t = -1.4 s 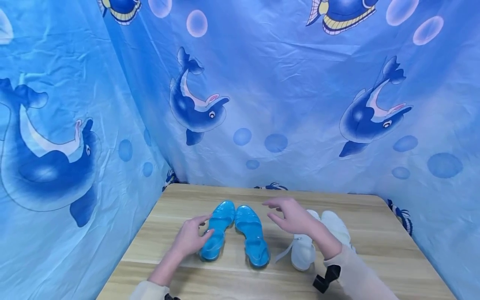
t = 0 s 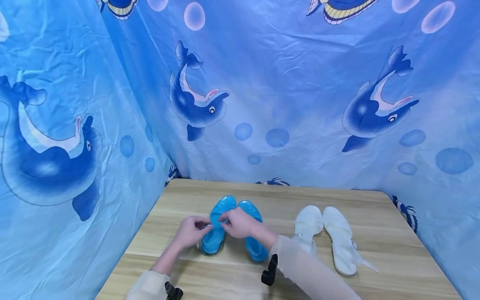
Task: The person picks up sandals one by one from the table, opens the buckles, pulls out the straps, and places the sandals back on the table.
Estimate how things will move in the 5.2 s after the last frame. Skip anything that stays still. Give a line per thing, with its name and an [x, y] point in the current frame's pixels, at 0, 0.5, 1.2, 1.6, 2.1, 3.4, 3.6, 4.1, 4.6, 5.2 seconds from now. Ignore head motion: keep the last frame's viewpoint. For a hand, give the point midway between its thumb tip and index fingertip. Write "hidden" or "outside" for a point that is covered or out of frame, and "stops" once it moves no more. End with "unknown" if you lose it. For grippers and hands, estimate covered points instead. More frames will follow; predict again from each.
right hand: [214, 225] [207, 227] [201, 226] [202, 229] [204, 230] [204, 230] [207, 231] [205, 230] stops

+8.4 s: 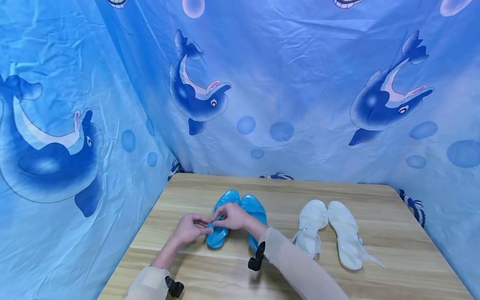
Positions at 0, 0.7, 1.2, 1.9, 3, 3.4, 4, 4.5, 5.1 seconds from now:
left hand: [207, 228] [207, 228] [207, 229] [207, 229] [198, 203] [207, 218] [212, 222] [210, 220] [209, 219]
right hand: [207, 224] [208, 223] [207, 223] [209, 223] [201, 218] [211, 223] stops

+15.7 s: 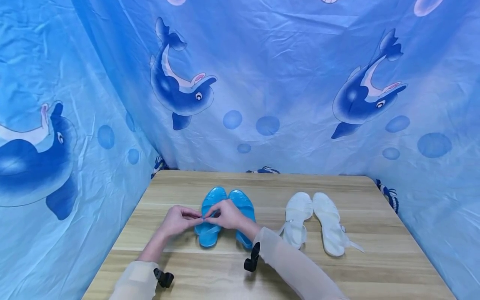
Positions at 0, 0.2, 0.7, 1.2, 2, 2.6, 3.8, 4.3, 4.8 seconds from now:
left hand: [197, 220] [195, 219] [196, 209] [214, 202] [241, 216] [248, 225] [246, 229] stops
right hand: [199, 221] [201, 222] [202, 206] [238, 197] [251, 221] [251, 227] [249, 230] stops

